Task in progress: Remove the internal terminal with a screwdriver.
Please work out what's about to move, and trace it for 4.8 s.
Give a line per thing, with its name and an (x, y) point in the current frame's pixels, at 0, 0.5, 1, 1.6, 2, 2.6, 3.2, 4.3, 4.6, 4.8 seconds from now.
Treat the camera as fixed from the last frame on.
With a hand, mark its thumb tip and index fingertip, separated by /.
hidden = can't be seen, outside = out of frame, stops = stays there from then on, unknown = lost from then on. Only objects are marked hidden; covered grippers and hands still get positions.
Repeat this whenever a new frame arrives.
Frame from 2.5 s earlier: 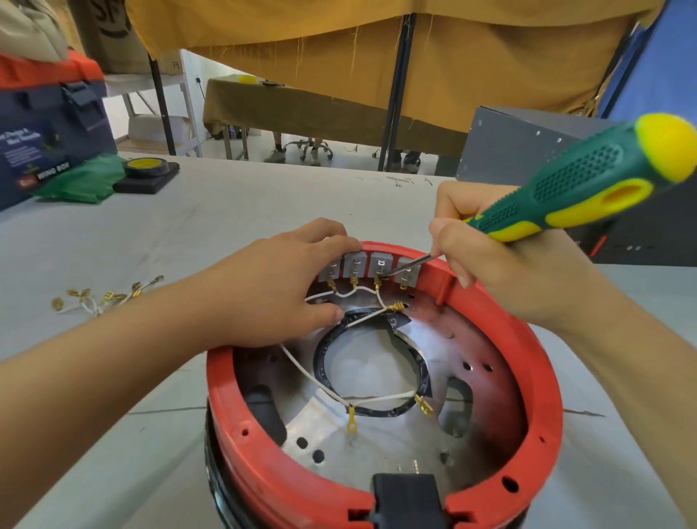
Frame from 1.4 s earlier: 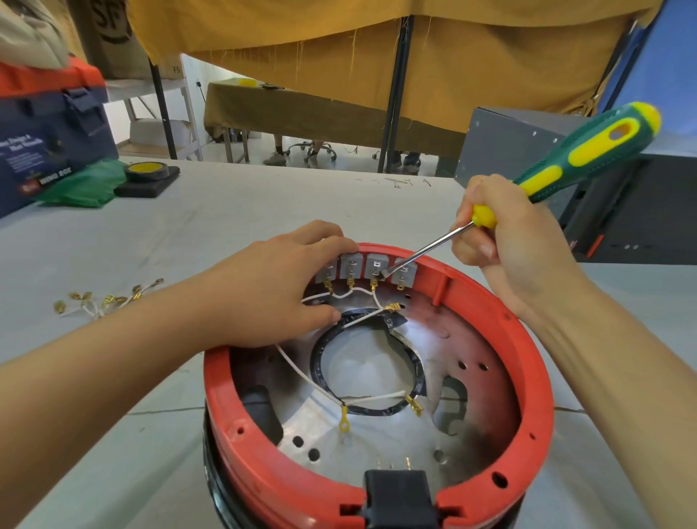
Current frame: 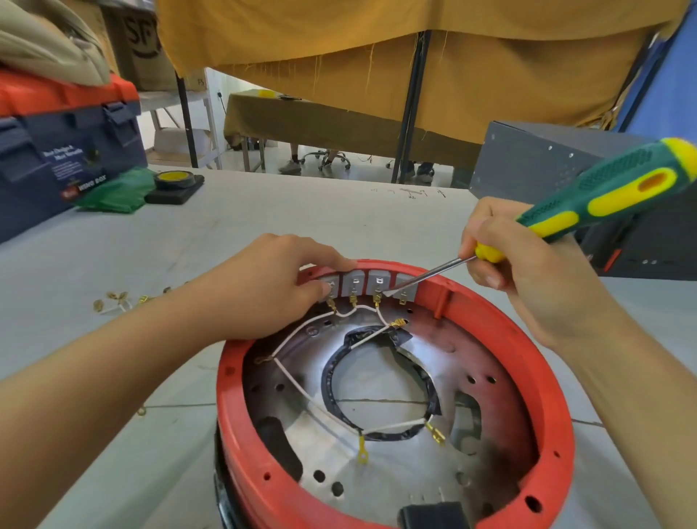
green and yellow screwdriver: (572, 209) (553, 216) (532, 225) (515, 175) (524, 184) (559, 217) (582, 228) (571, 197) stops
left hand: (335, 280)/(364, 263) (331, 275)/(360, 267) (332, 272)/(361, 266) (333, 272)/(359, 264) (334, 270)/(360, 261) (331, 274)/(361, 266) (368, 272)/(391, 268) (367, 275)/(403, 276) stops

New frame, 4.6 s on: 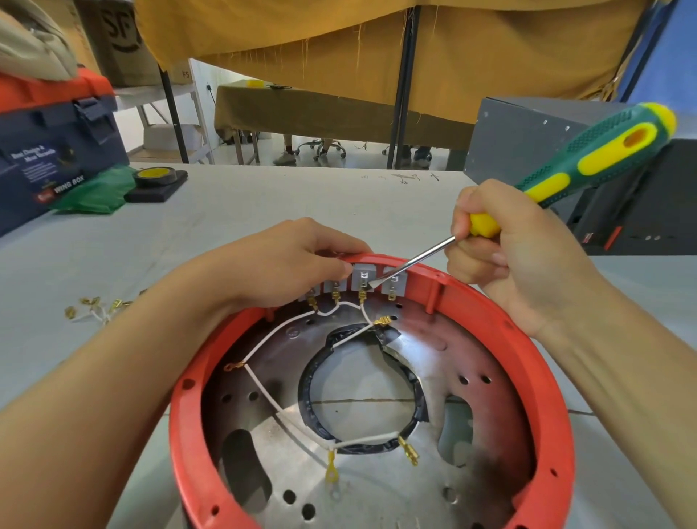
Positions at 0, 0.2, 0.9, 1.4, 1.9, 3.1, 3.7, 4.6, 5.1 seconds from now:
green and yellow screwdriver: (566, 171) (567, 172) (567, 168) (567, 166) (548, 166) (641, 162) (632, 186) (637, 177) (642, 202)
round red appliance base with wiring: (370, 406) (370, 405) (370, 405) (369, 404) (369, 406) (340, 402) stops
left hand: (351, 265)/(387, 264) (352, 267)/(390, 267) (353, 265)/(393, 266) (354, 265)/(389, 264) (351, 264)/(382, 253) (373, 287)/(408, 247) (379, 307)/(404, 296) (401, 312)/(408, 314) (400, 309)/(406, 315)
right hand: (456, 211)/(469, 231) (455, 211)/(471, 234) (454, 216)/(462, 243) (455, 210)/(472, 232) (450, 212)/(467, 242) (516, 204)/(515, 238) (513, 222)/(518, 249) (521, 211)/(519, 246) (505, 231)/(514, 255)

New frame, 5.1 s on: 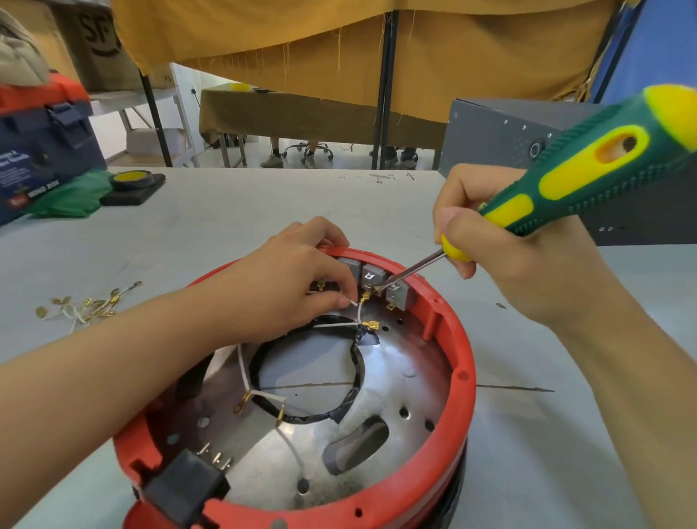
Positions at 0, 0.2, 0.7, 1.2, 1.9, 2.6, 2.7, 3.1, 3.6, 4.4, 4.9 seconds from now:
green and yellow screwdriver: (544, 191) (553, 202) (552, 179) (557, 185) (570, 205) (571, 195) (569, 189) (567, 187) (576, 192) (555, 197) (541, 224)
round red appliance base with wiring: (300, 387) (299, 388) (297, 389) (296, 388) (296, 387) (300, 386) (300, 387) (295, 385) (295, 389) (286, 372) (284, 371)
left hand: (357, 298)/(363, 304) (356, 297)/(362, 303) (355, 299)/(362, 305) (353, 296)/(362, 303) (351, 298)/(361, 302) (355, 297)/(360, 303) (358, 298)/(360, 304) (354, 297)/(357, 305) (342, 304)/(370, 284) (360, 308)/(376, 285) (359, 305)/(375, 294)
right hand: (434, 220)/(447, 242) (436, 234)/(445, 250) (456, 212)/(457, 237) (451, 215)/(455, 240) (460, 233)/(457, 263) (460, 228)/(453, 256) (462, 225)/(454, 252) (464, 228)/(461, 262) (464, 228)/(463, 262) (455, 227)/(456, 258) (437, 216)/(444, 279)

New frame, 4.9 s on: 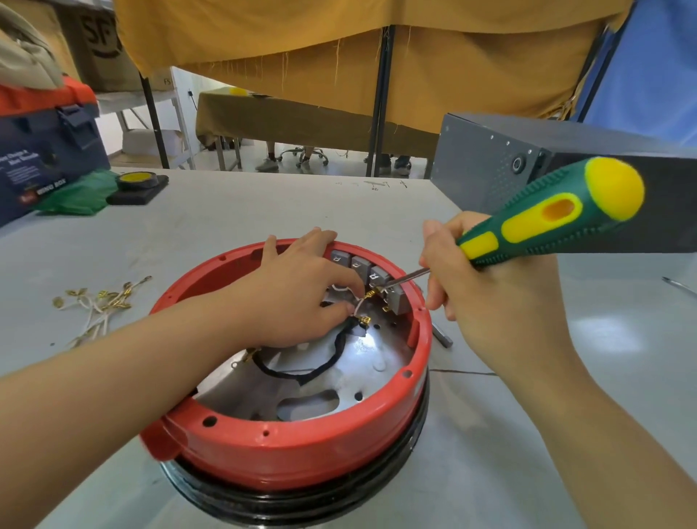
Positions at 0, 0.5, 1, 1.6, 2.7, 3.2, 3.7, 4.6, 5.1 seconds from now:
green and yellow screwdriver: (510, 229) (487, 236) (476, 254) (525, 221) (563, 187) (502, 176) (487, 189) (516, 209) (511, 210)
left hand: (356, 300)/(371, 291) (356, 302)/(371, 295) (356, 304)/(372, 290) (354, 303)/(369, 291) (355, 284)/(370, 287) (363, 282)/(364, 285) stops
right hand: (427, 221)/(432, 274) (400, 237)/(420, 268) (399, 240)/(420, 281) (451, 223)/(446, 261) (471, 197)/(463, 247) (435, 191)/(444, 237) (429, 192)/(437, 244) (449, 209)/(443, 254) (443, 208)/(439, 258)

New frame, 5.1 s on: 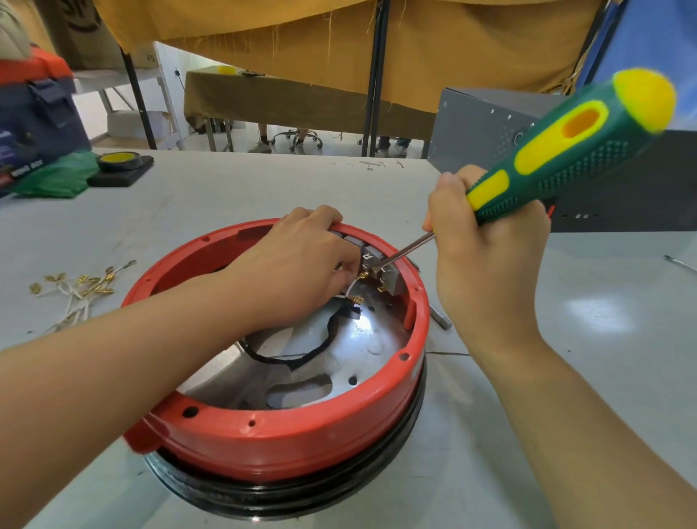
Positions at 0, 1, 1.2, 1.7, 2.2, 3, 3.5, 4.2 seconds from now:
green and yellow screwdriver: (517, 178) (523, 234) (527, 229) (530, 208) (529, 181) (539, 134) (521, 158) (516, 159)
left hand: (357, 260)/(359, 265) (354, 259)/(358, 265) (353, 258)/(359, 265) (355, 258)/(358, 263) (356, 260)/(358, 263) (367, 276)/(360, 275) (370, 270)/(364, 268) (367, 268)/(364, 274)
right hand: (443, 177)/(439, 233) (442, 222)/(437, 250) (445, 223)/(438, 250) (449, 209)/(439, 240) (451, 194)/(439, 228) (449, 158)/(451, 204) (443, 177)/(451, 218) (444, 171)/(445, 219)

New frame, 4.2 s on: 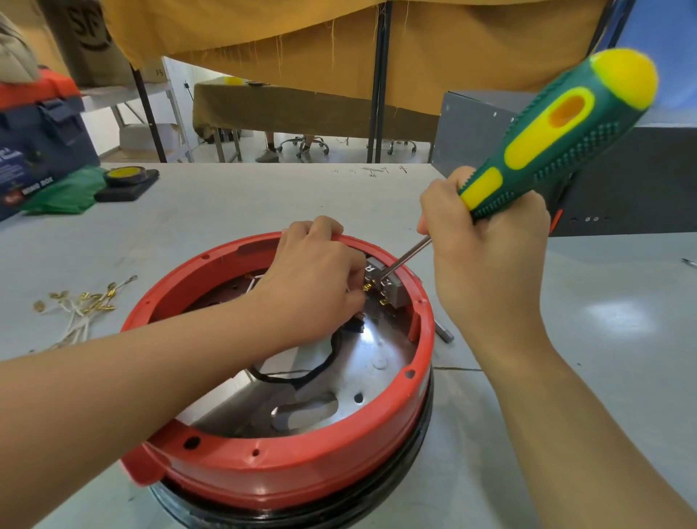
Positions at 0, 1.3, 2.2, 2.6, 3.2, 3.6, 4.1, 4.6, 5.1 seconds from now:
green and yellow screwdriver: (512, 169) (509, 193) (505, 211) (529, 196) (533, 189) (502, 214) (502, 233) (530, 211) (532, 181)
right hand: (437, 184)/(442, 231) (438, 192)/(443, 253) (430, 197)/(448, 255) (449, 201)/(452, 249) (452, 189)/(453, 245) (419, 207)/(448, 255) (414, 223)/(441, 268) (438, 218)/(445, 252) (441, 206)/(437, 243)

